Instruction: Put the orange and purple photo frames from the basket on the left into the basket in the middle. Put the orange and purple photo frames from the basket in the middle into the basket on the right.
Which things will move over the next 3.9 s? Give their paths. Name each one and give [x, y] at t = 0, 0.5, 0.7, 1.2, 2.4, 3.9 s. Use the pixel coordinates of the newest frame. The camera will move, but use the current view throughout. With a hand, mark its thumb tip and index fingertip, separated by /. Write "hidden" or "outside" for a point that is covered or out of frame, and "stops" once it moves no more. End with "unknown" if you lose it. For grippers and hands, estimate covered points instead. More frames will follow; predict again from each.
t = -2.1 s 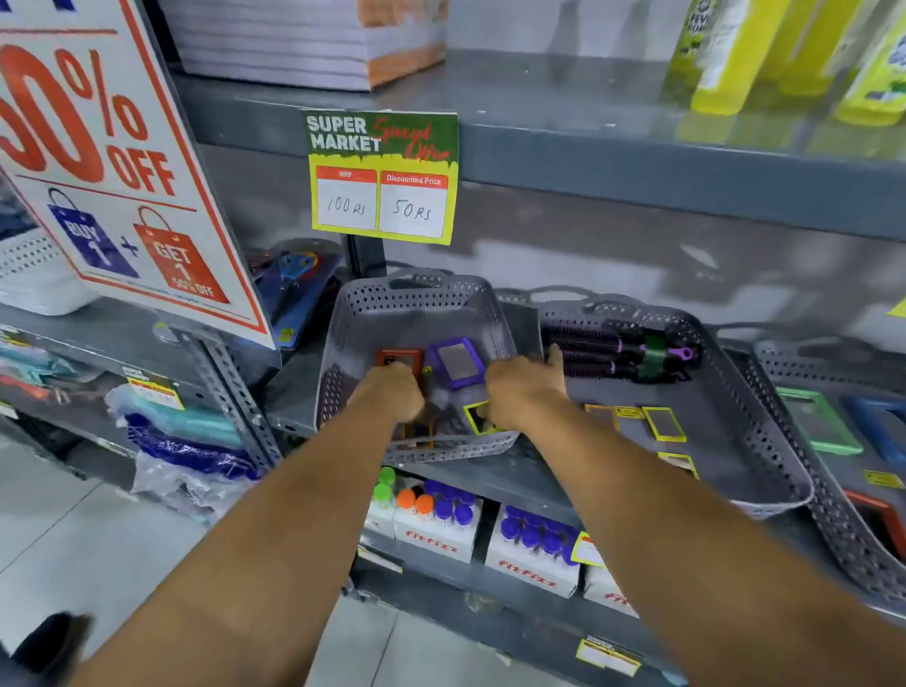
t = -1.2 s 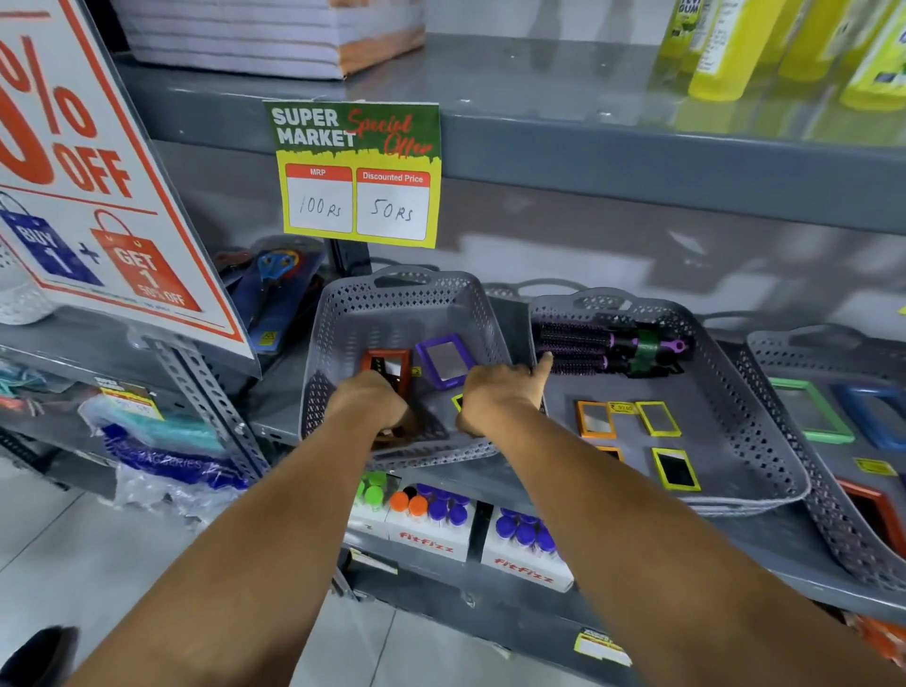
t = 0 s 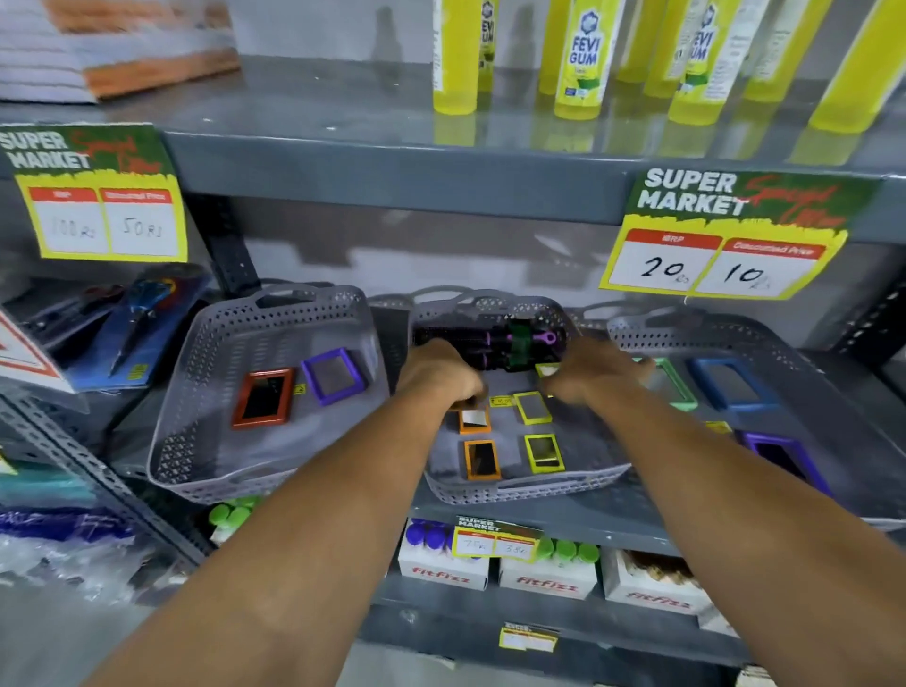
small yellow photo frame: [548, 371] [545, 451] stops
left hand: [488, 401]/[462, 395] [507, 454]/[477, 438] [498, 452]/[476, 440] [484, 447]/[472, 437] [506, 418]/[475, 411] [300, 420]/[253, 410]
right hand: [545, 391]/[566, 361] [538, 439]/[570, 417] [534, 448]/[565, 422] [532, 446]/[567, 433] [507, 437]/[550, 411] [317, 407]/[330, 389]

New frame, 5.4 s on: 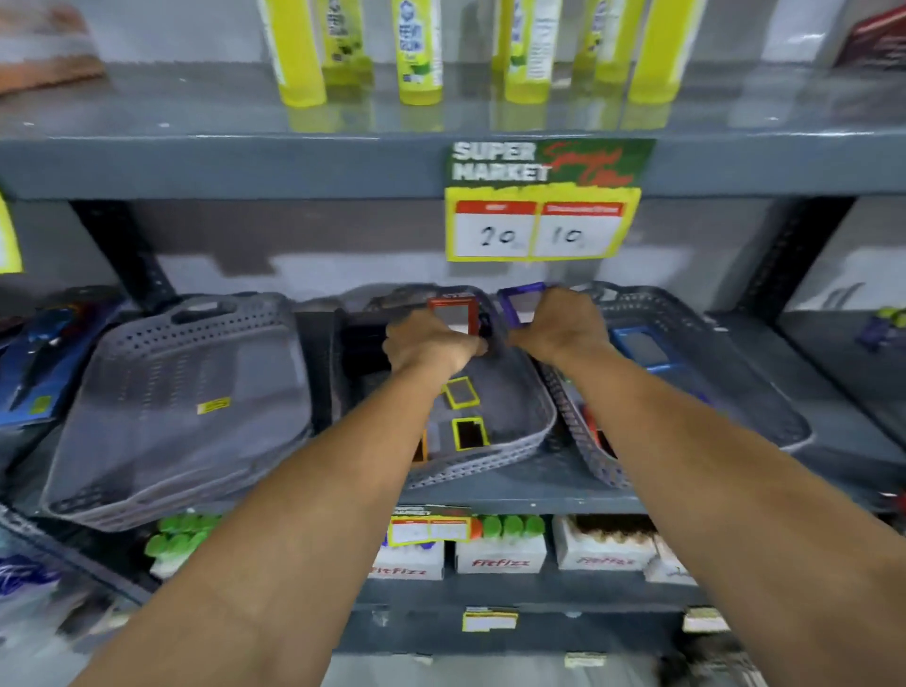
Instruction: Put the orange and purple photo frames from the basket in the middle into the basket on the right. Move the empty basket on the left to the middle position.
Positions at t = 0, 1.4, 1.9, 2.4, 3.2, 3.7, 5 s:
large red-orange photo frame: [454, 320] [648, 422] [643, 420] [644, 429] [639, 431] [625, 423] [625, 423]
purple photo frame: [525, 305] [685, 410] [681, 410] [684, 412] [686, 415] hidden hidden
grey perforated plastic basket: [187, 407] [187, 407] [187, 407] [187, 407] [187, 407] [187, 407] [208, 393]
left hand: [499, 340]/[450, 342] [637, 442]/[631, 441] [624, 440]/[626, 449] [615, 446]/[607, 442] [636, 428]/[615, 414] [520, 341]/[498, 307] [12, 514]/[76, 483]
right hand: [513, 330]/[549, 312] [675, 443]/[704, 420] [674, 448]/[704, 423] [677, 437]/[702, 424] [679, 453]/[702, 412] [611, 359]/[607, 312] [266, 474]/[231, 479]

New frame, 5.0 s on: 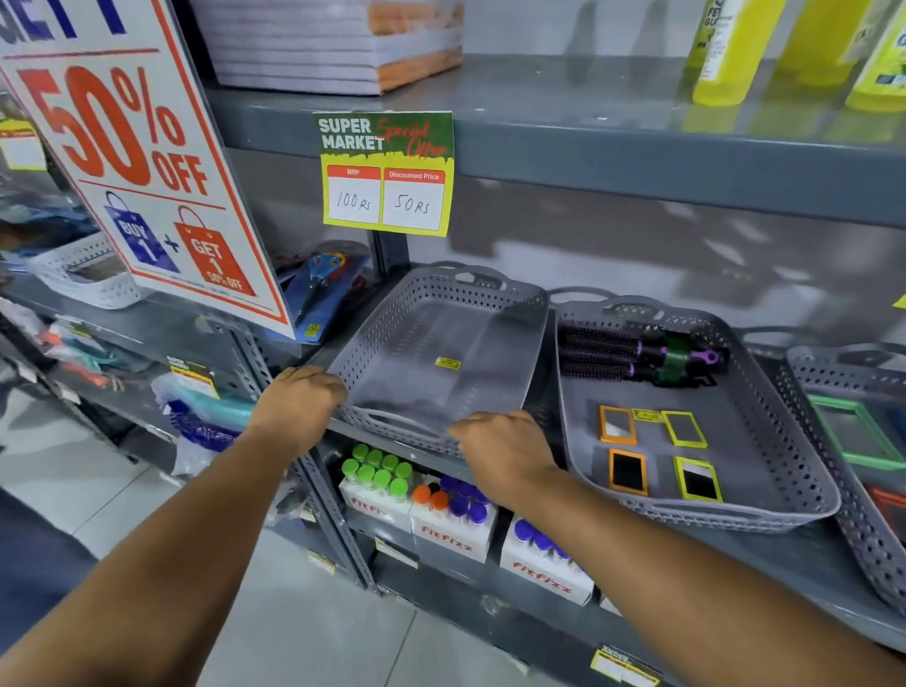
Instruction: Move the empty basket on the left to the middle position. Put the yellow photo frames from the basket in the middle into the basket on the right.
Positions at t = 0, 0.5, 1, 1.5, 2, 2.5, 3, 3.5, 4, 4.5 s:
grey perforated plastic basket: [856, 460] [856, 460] [856, 460] [856, 460] [856, 460] [856, 460] [856, 460] [856, 460] outside outside
left hand: [302, 413]/[339, 403] [316, 403]/[348, 388] [497, 391]/[478, 353] [634, 514]/[628, 489] [603, 488]/[601, 479] [589, 472]/[590, 465] [598, 482]/[599, 461] outside outside [905, 585]/outside
right hand: [494, 450]/[460, 443] [487, 453]/[454, 443] [609, 417]/[607, 387] [765, 534]/[752, 501] [756, 535]/[742, 517] [735, 535]/[725, 519] [742, 537]/[731, 506] outside outside outside

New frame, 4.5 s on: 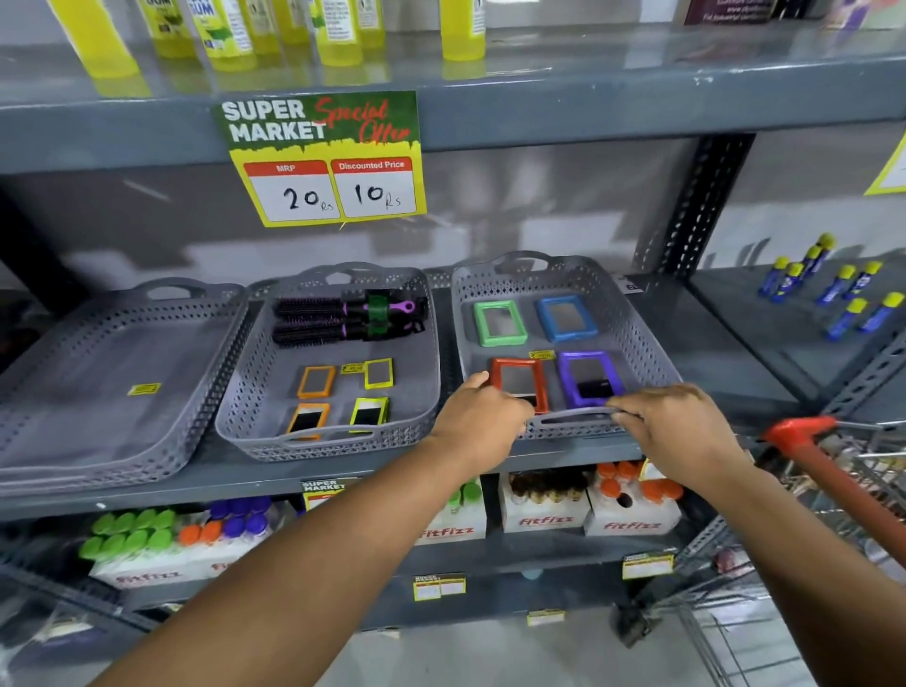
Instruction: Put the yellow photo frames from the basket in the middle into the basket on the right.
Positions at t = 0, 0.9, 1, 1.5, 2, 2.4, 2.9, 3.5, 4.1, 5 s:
small orange photo frame: [307, 421] [307, 421] [302, 421] [307, 424] [317, 425] [325, 422] [327, 420] [308, 419] stops
left hand: [500, 422]/[510, 429] [307, 403]/[296, 396] [320, 411]/[306, 404] [320, 420]/[307, 412] [311, 417]/[302, 407] [313, 416]/[306, 398] [308, 407]/[305, 400] [294, 374]/[294, 376] [294, 378]/[293, 382] [288, 377]/[304, 381]
right hand: [619, 420]/[612, 413] [353, 377]/[379, 372] [346, 390]/[380, 390] [354, 408]/[383, 394] [362, 412]/[380, 397] [363, 411]/[374, 396] [367, 412]/[380, 396] [381, 368]/[395, 365] [365, 369]/[362, 361] [353, 381]/[353, 361]

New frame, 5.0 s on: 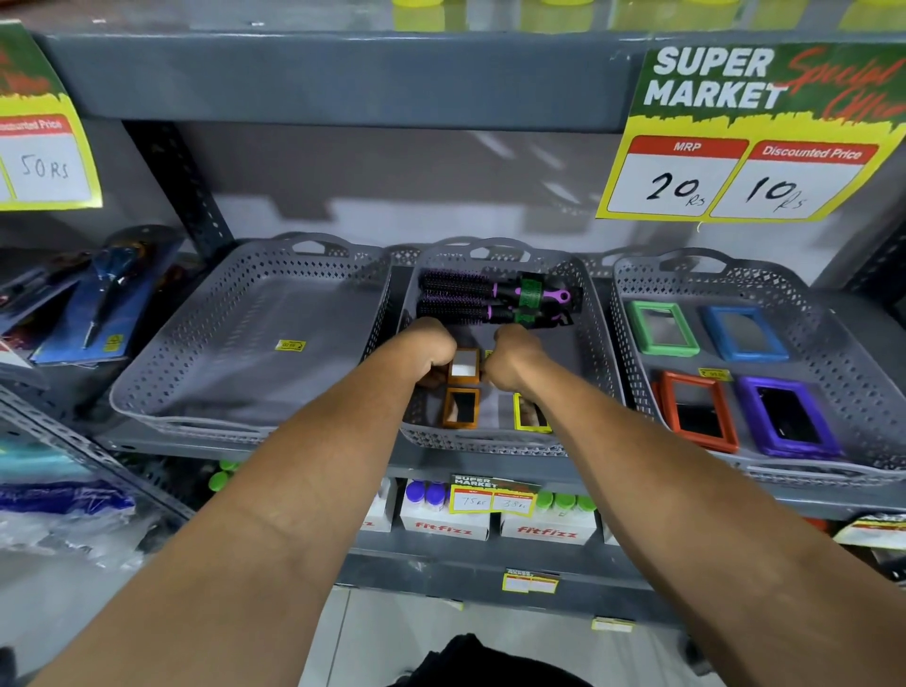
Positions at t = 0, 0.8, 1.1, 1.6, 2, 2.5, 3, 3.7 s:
left hand: [439, 358]/[451, 363] [440, 356]/[449, 359] [455, 311]/[445, 314] [577, 303]/[581, 337] [692, 326]/[684, 332] [725, 370]/[732, 385] [717, 368]/[735, 396] [723, 367]/[728, 387]
right hand: [507, 373]/[502, 349] [515, 371]/[511, 350] [528, 353]/[516, 320] [660, 336]/[658, 310] [745, 390]/[746, 390] [760, 413]/[741, 417] [751, 411]/[743, 417] [815, 386]/[812, 373]

